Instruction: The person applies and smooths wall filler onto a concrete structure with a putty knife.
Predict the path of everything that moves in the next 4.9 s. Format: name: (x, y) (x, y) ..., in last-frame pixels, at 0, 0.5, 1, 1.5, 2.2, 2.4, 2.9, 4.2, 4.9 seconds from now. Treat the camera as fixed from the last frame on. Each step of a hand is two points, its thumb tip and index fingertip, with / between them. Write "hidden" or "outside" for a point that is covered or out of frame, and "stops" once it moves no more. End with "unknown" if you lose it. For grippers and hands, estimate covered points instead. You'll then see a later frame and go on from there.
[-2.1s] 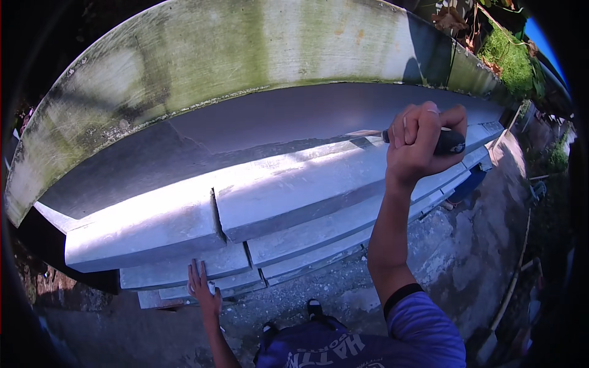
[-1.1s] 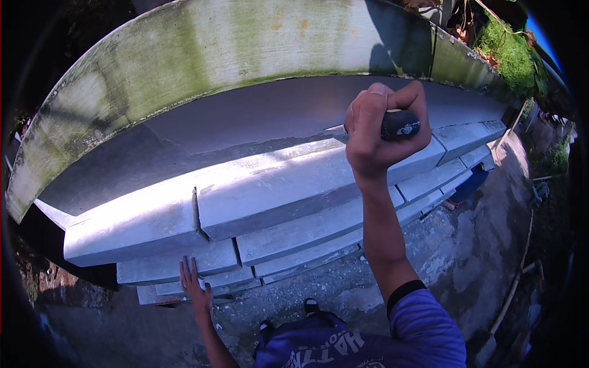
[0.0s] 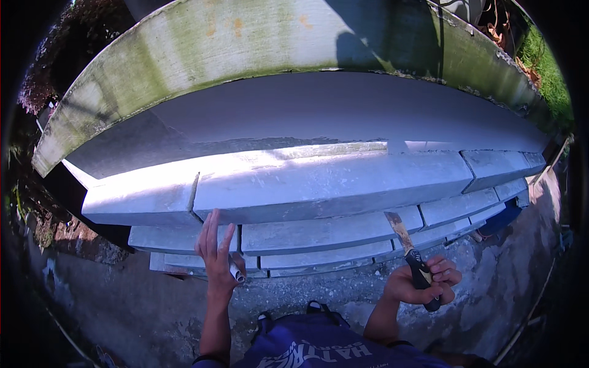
putty knife with black and yellow handle: (413, 259) (419, 275) (407, 305) (359, 353) (355, 356) (360, 327) (426, 244) (361, 171) (327, 175)
small white tube: (237, 273) (384, 224) (285, 216) (233, 218) (239, 338) (233, 364) (249, 320) (267, 235) (260, 231)
left hand: (234, 248)/(227, 222) (361, 218)/(403, 179) (267, 219)/(280, 170) (221, 222)/(216, 178) (246, 343)/(226, 331) outside/(225, 362) (257, 320)/(241, 310) (274, 236)/(283, 216) (273, 233)/(278, 215)
right hand: (442, 294)/(435, 283) (441, 283)/(436, 284) (425, 301)/(422, 304) (366, 350)/(369, 351) (366, 348)/(370, 346) (373, 324)/(371, 322) (434, 263)/(440, 249) (300, 233)/(311, 205) (282, 207)/(295, 182)

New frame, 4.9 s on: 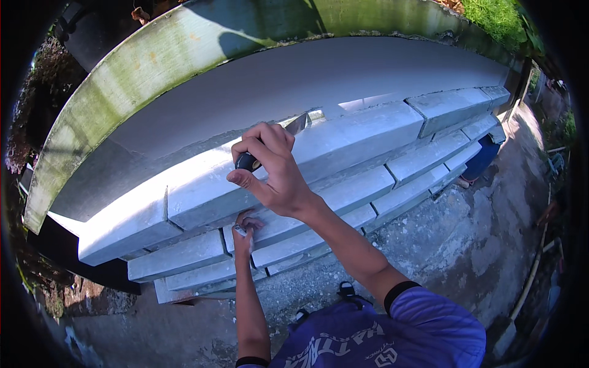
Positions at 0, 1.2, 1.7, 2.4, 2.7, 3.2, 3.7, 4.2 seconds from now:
putty knife with black and yellow handle: (262, 150) (257, 145) (260, 141) (268, 143) (274, 125) stops
right hand: (228, 187)/(239, 165) (219, 164)/(233, 143) (221, 167)/(233, 149) (237, 153)/(245, 144) (243, 142)/(250, 134) (245, 139)/(252, 133) (247, 135)/(252, 130) (242, 138)/(247, 130)

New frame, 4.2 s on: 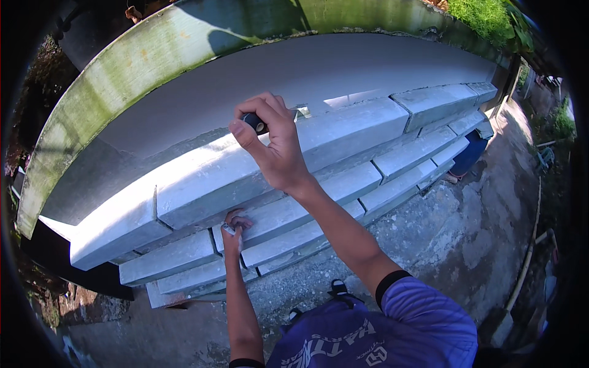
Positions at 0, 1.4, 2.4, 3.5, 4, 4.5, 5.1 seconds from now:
putty knife with black and yellow handle: (260, 121) (253, 132) (289, 83) (324, 85) (324, 87) (321, 87) (304, 89)
right hand: (230, 135)/(235, 128) (223, 135)/(230, 124) (270, 83)/(276, 77) (330, 54)/(325, 53) (324, 57)/(323, 57) (329, 60)/(326, 61) (315, 49)/(314, 52)

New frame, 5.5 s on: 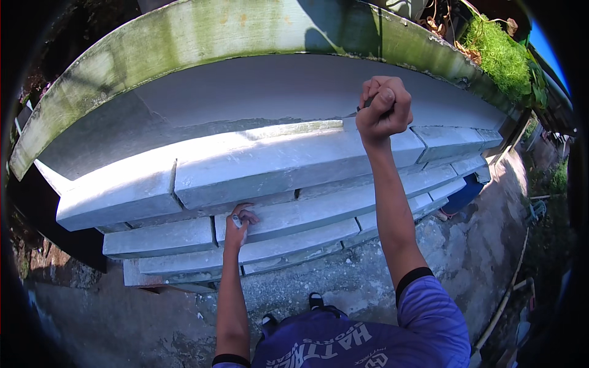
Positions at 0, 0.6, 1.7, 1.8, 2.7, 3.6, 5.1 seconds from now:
putty knife with black and yellow handle: (365, 103) (353, 78) (357, 100) (355, 107) hidden (416, 225) (438, 277)
small white tube: (237, 221) (236, 219) (237, 221) (236, 221) (237, 220) (246, 237) (421, 166)
left hand: (246, 219)/(252, 205) (246, 219)/(252, 205) (246, 219)/(252, 205) (246, 221)/(252, 207) (246, 219)/(253, 206) (255, 227)/(255, 211) (405, 163)/(419, 133)
right hand: (372, 81)/(368, 82) (364, 74)/(361, 78) (371, 73)/(367, 75) (374, 75)/(369, 77) (367, 75)/(365, 76) (424, 235)/(440, 242) (441, 274)/(448, 282)

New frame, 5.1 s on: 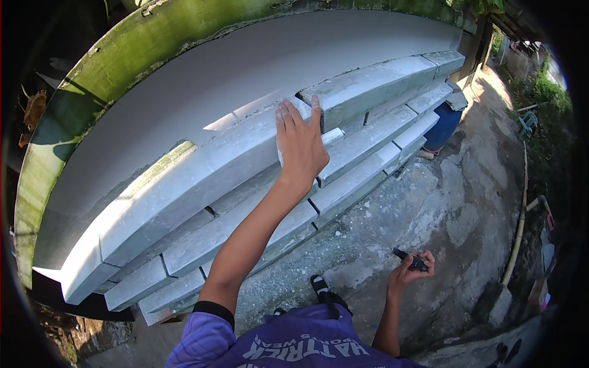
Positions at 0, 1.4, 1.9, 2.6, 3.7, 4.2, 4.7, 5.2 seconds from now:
putty knife with black and yellow handle: (408, 259) (382, 261) (285, 232) (172, 173) (105, 161) (102, 164) (118, 155) (117, 160)
small white tube: (331, 137) (291, 262) (226, 326) (175, 305) (165, 257) stops
left hand: (309, 140)/(312, 96) (290, 269)/(286, 248) (231, 328)/(220, 320) (172, 296)/(156, 289) (169, 255)/(148, 248) stops
right hand: (411, 256)/(424, 261) (397, 267)/(410, 265) (310, 246)/(322, 232) (176, 157)/(189, 111) (92, 142)/(92, 143) (96, 143)/(92, 147) (99, 134)/(104, 134) (102, 137)/(101, 141)

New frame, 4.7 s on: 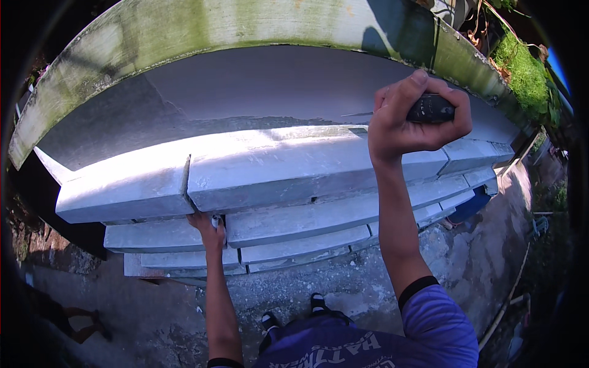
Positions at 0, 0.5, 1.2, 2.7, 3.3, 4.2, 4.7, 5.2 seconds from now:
putty knife with black and yellow handle: (419, 109) (407, 109) (413, 113) (385, 98) (388, 113) (381, 181) (347, 184) (342, 190)
left hand: (218, 220)/(198, 203) (218, 219)/(200, 203) (217, 219)/(197, 202) (217, 219)/(199, 201) (218, 219)/(201, 202) (218, 218)/(202, 200) (223, 217)/(206, 196) (228, 218)/(211, 197)
right hand: (392, 70)/(420, 83) (386, 73)/(411, 83) (394, 76)/(420, 88) (377, 69)/(395, 78) (379, 83)/(402, 94) (374, 201)/(395, 199) (344, 207)/(364, 211) (334, 209)/(349, 212)

